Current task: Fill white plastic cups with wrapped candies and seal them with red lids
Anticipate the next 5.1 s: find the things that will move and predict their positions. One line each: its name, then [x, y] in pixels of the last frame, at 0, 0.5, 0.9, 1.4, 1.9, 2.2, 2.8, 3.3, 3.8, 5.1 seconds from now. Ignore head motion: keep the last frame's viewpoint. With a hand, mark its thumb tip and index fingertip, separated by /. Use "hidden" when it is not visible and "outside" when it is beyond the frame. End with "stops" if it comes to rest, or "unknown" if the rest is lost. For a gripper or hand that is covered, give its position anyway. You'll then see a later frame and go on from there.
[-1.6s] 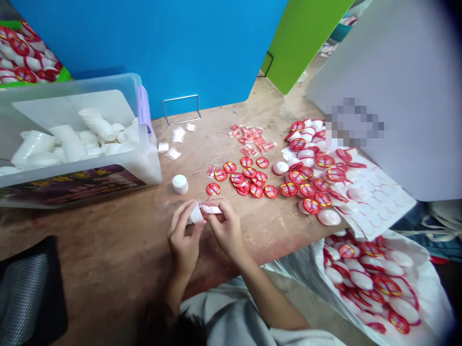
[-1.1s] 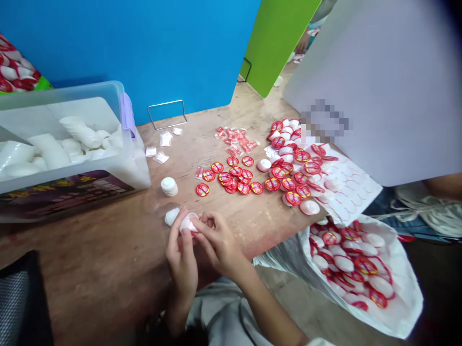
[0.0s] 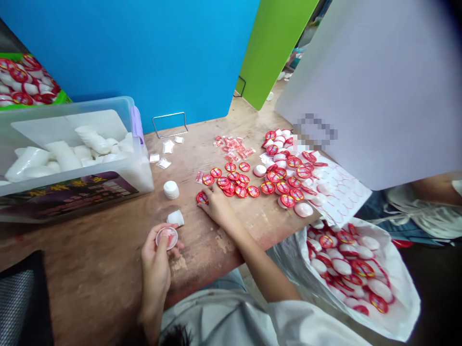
white plastic cup: [167, 237] [191, 229] [210, 234] [214, 234] [296, 178] [296, 152] [284, 150] hidden hidden hidden
red printed lid: [201, 198] [195, 227] [215, 227] [215, 225] hidden hidden hidden hidden hidden hidden
white plastic cup: [175, 218] [175, 218] [175, 218] [175, 218] [178, 218] [183, 225] [185, 230] [149, 224] [152, 225] [186, 230]
white plastic cup: hidden hidden hidden hidden hidden hidden [192, 226] [200, 204] stops
red wrapped candy: [200, 177] [200, 177] [200, 177] [200, 177] [200, 177] [200, 177] [200, 177] [199, 178] [162, 164] [188, 232]
small white candy packet: [164, 163] [164, 163] [164, 163] [164, 163] [164, 163] [164, 163] [164, 163] [164, 163] [162, 159] [186, 225]
left hand: [171, 230]/[171, 229] [184, 228]/[188, 213] [208, 241]/[203, 223] [214, 242]/[211, 222] [185, 223]/[180, 206] [191, 228]/[188, 211] [191, 238]/[186, 222] [152, 227]/[147, 217] [155, 227]/[149, 218] [185, 224]/[187, 219]
right hand: [198, 204]/[199, 193] [198, 243]/[194, 215] [207, 244]/[207, 218] [218, 234]/[210, 221] [298, 170]/[291, 172] [288, 149]/[284, 146] [186, 241]/[186, 222] [198, 186]/[195, 177] [165, 166]/[163, 166] [214, 211]/[207, 201]

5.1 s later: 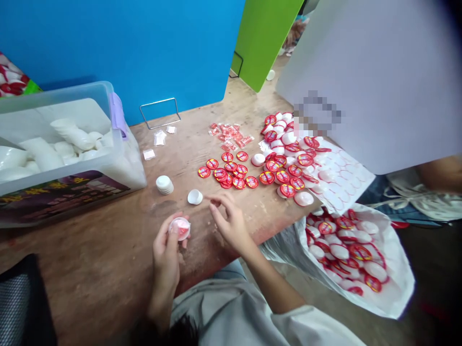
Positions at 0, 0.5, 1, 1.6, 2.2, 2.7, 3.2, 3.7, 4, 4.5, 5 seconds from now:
white plastic cup: [180, 229] [168, 232] [167, 232] [173, 233] [171, 232] [178, 221] [193, 221] [196, 231] [191, 239] [195, 246] [186, 236]
red printed lid: hidden hidden hidden hidden hidden [236, 160] [197, 216] [204, 223] [180, 238] [187, 235] [193, 232]
red wrapped candy: [182, 232] [170, 234] [169, 234] [175, 234] [173, 233] [179, 222] hidden hidden hidden hidden hidden
small white candy packet: [180, 224] [170, 227] [171, 227] [177, 229] [174, 227] [180, 215] hidden hidden hidden hidden hidden
left hand: [178, 223]/[181, 216] [171, 225]/[172, 219] [171, 224]/[171, 215] [176, 223]/[178, 218] [174, 223]/[176, 220] [173, 220]/[178, 210] [198, 230]/[190, 213] [200, 238]/[191, 213] [194, 248]/[181, 216] [198, 254]/[192, 233] [200, 242]/[190, 223]
right hand: [209, 208]/[201, 197] [193, 191]/[189, 181] [200, 180]/[201, 172] [238, 175]/[235, 172] [247, 145]/[244, 145] [231, 167]/[230, 160] [199, 235]/[192, 208] [195, 237]/[193, 223] [202, 236]/[185, 232] [206, 252]/[192, 235] [200, 254]/[193, 238]

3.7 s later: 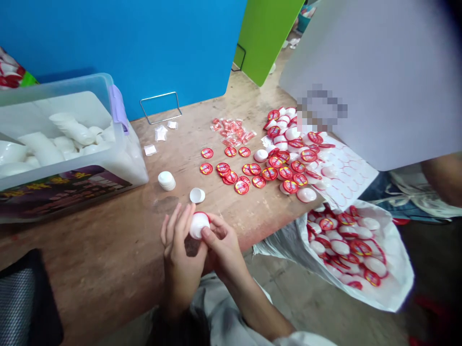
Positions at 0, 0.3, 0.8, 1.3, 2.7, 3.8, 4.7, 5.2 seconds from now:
white plastic cup: [199, 226] [194, 234] [200, 240] [189, 231] [262, 229] hidden hidden hidden
red printed lid: [206, 218] [183, 233] [190, 230] [196, 227] [257, 230] hidden hidden hidden
pile of white cups with red lids: [292, 151] [292, 151] [292, 151] [292, 151] [292, 151] [292, 151] [291, 140] [292, 140]
left hand: [202, 232]/[194, 208] [197, 242]/[184, 211] [201, 249]/[195, 228] [203, 237]/[193, 218] [184, 237]/[185, 231] [179, 225]/[177, 219] stops
right hand: [198, 231]/[196, 218] [205, 230]/[187, 227] [210, 246]/[195, 230] [203, 248]/[196, 233] [262, 192]/[261, 225] unknown

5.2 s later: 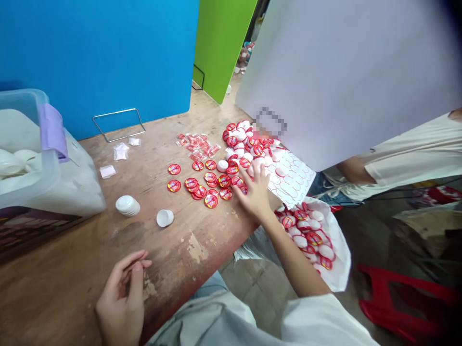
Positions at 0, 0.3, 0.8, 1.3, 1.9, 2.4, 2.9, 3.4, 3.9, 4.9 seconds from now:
white plastic cup: [165, 218] [165, 218] [165, 218] [165, 218] [165, 218] [165, 218] [165, 218] [173, 213] [147, 239] [148, 248]
red wrapped candy: hidden hidden hidden hidden hidden [209, 148] [160, 141] [131, 148] [150, 169] [160, 211]
small white candy packet: [134, 141] [134, 141] [134, 141] [134, 141] [134, 141] [134, 141] [134, 141] [132, 144] [151, 173] [157, 212]
pile of white cups with red lids: [248, 156] [249, 150] [250, 146] [248, 140] [250, 145] stops
left hand: [141, 261]/[141, 256] [158, 263]/[159, 257] [157, 262]/[157, 257] [160, 261]/[160, 255] [157, 259]/[160, 253] unknown
right hand: [236, 181]/[241, 163] [225, 171]/[223, 161] [222, 155]/[222, 144] [251, 148]/[254, 136] [227, 154]/[220, 154] [213, 150]/[212, 153] [161, 143]/[159, 143] [133, 150]/[131, 150] [154, 173]/[148, 173] [159, 211]/[152, 210]

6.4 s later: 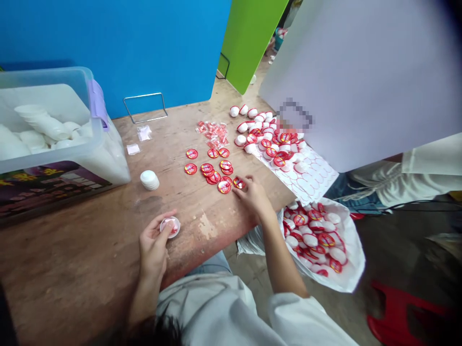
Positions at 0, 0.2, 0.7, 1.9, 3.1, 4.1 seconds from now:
white plastic cup: [170, 228] [172, 225] [188, 224] [212, 224] hidden hidden
red printed lid: [240, 184] [235, 191] [188, 221] [210, 216] hidden hidden
short stack of white plastic cups: [149, 180] [149, 180] [149, 180] [149, 180] [149, 180] [154, 193]
red wrapped candy: hidden hidden hidden hidden [211, 138] [152, 172]
left hand: [175, 220]/[172, 213] [177, 218]/[173, 211] [187, 221]/[186, 209] [206, 221]/[192, 207] [156, 188]/[136, 174] [160, 195]/[148, 184]
right hand: [236, 188]/[237, 176] [229, 197]/[228, 186] [191, 236]/[184, 213] [208, 231]/[208, 214] [214, 143]/[211, 142] [155, 176]/[161, 177]

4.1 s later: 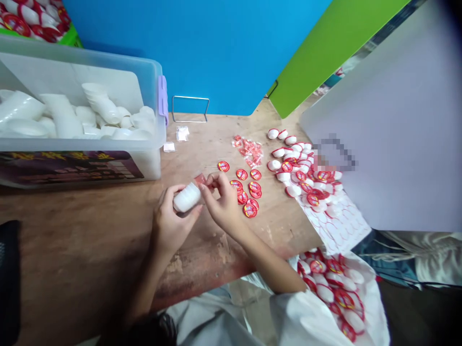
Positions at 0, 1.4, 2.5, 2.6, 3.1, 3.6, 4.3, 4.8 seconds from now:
short stack of white plastic cups: [186, 198] [175, 219] [160, 218] [163, 217] [173, 230] [187, 230] [195, 237] [178, 222]
white plastic cup: hidden hidden hidden hidden [190, 229] [202, 217] [203, 212] [203, 212]
white plastic cup: hidden hidden hidden hidden hidden hidden [224, 227] [227, 205]
red wrapped candy: [200, 180] [200, 166] [199, 172] [198, 177] [193, 216] [209, 213] [242, 239] [232, 193]
left hand: [199, 205]/[188, 190] [186, 217]/[179, 205] [154, 210]/[164, 209] [156, 209]/[167, 209] [183, 223]/[182, 223] [192, 235]/[191, 217] [200, 243]/[199, 226] [184, 231]/[177, 212]
right hand: [202, 185]/[207, 187] [204, 172]/[207, 170] [198, 179]/[197, 170] [201, 183]/[198, 177] [191, 221]/[189, 221] [212, 215]/[208, 213] [226, 236]/[224, 241] [227, 197]/[225, 190]

